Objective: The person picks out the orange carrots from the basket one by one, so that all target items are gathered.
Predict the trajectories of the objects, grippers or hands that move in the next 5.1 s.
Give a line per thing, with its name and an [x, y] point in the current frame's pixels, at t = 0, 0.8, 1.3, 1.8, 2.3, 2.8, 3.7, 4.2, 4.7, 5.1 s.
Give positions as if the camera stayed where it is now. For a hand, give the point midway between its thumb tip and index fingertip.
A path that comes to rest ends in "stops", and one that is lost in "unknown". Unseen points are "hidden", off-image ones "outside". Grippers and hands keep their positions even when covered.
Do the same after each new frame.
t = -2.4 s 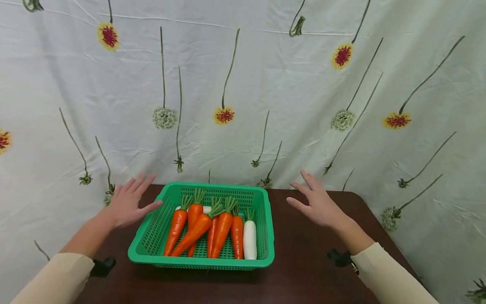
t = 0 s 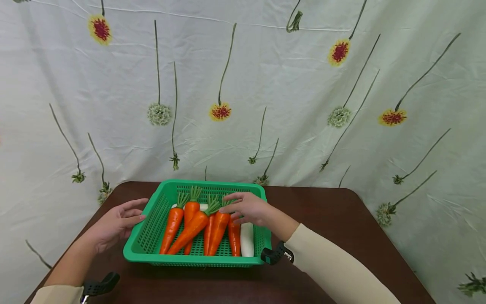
orange carrot: [218, 230] [218, 230] [218, 229] [218, 229] [220, 226] [223, 224] [231, 222] [240, 213] [251, 204] [263, 204]
right hand: [212, 205] [209, 215] [210, 214] [209, 216] [211, 212] [213, 210] [219, 204] [229, 194] [241, 185] [253, 183]

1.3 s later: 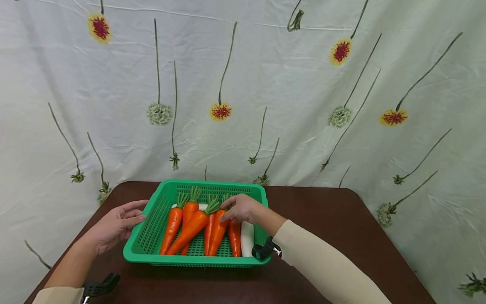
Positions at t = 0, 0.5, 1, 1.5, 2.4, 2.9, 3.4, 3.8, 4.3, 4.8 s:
orange carrot: [218, 230] [218, 229] [221, 226] [223, 225] [231, 222] [240, 213] [251, 204] [264, 204] [279, 207] [288, 216]
right hand: [211, 215] [210, 216] [211, 212] [213, 210] [219, 205] [230, 194] [241, 185] [254, 183] [269, 186] [277, 197]

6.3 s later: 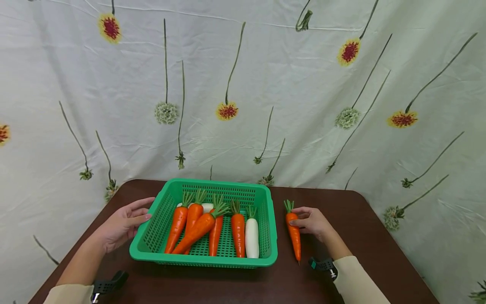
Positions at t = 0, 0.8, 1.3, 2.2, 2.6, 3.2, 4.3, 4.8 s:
orange carrot: [294, 233] [293, 232] [293, 222] stops
right hand: [280, 217] [281, 216] [282, 214] [269, 209] [261, 205] [245, 206] [213, 211] [203, 217]

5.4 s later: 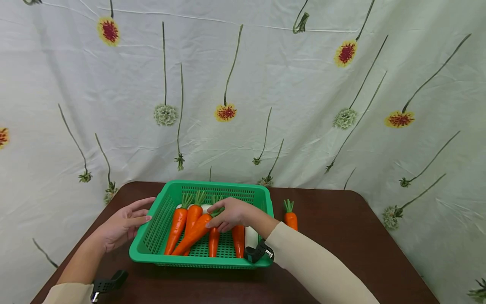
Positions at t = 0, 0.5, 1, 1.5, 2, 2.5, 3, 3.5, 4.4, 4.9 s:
orange carrot: [197, 233] [195, 233] [193, 229] [199, 223] [204, 214] [214, 207] [226, 206] [237, 209] [263, 212] [277, 213]
right hand: [197, 219] [194, 220] [190, 216] [195, 207] [203, 198] [212, 192] [219, 184] [227, 186] [252, 188] [267, 191]

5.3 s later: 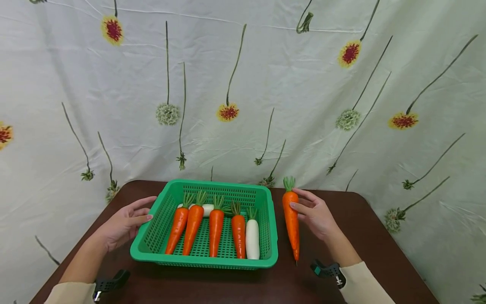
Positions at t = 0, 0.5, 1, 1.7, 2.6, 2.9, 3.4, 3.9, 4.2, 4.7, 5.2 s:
orange carrot: [292, 220] [300, 223] [305, 227] [309, 231] stops
right hand: [281, 196] [290, 204] [298, 210] [300, 214] [299, 216] [299, 216] [300, 216] [299, 209] [293, 205] [278, 207] [260, 207]

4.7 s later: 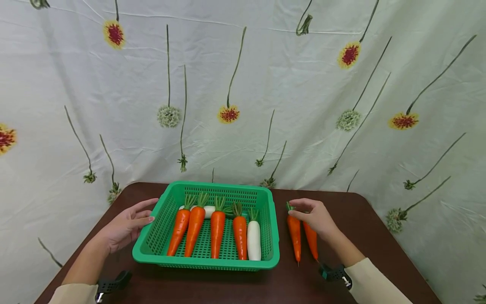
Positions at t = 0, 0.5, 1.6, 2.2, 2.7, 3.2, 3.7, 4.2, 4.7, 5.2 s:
right hand: [279, 207] [261, 208] [233, 208] [227, 212] [224, 219] [223, 221] [224, 224] [224, 223] [225, 220] [225, 215]

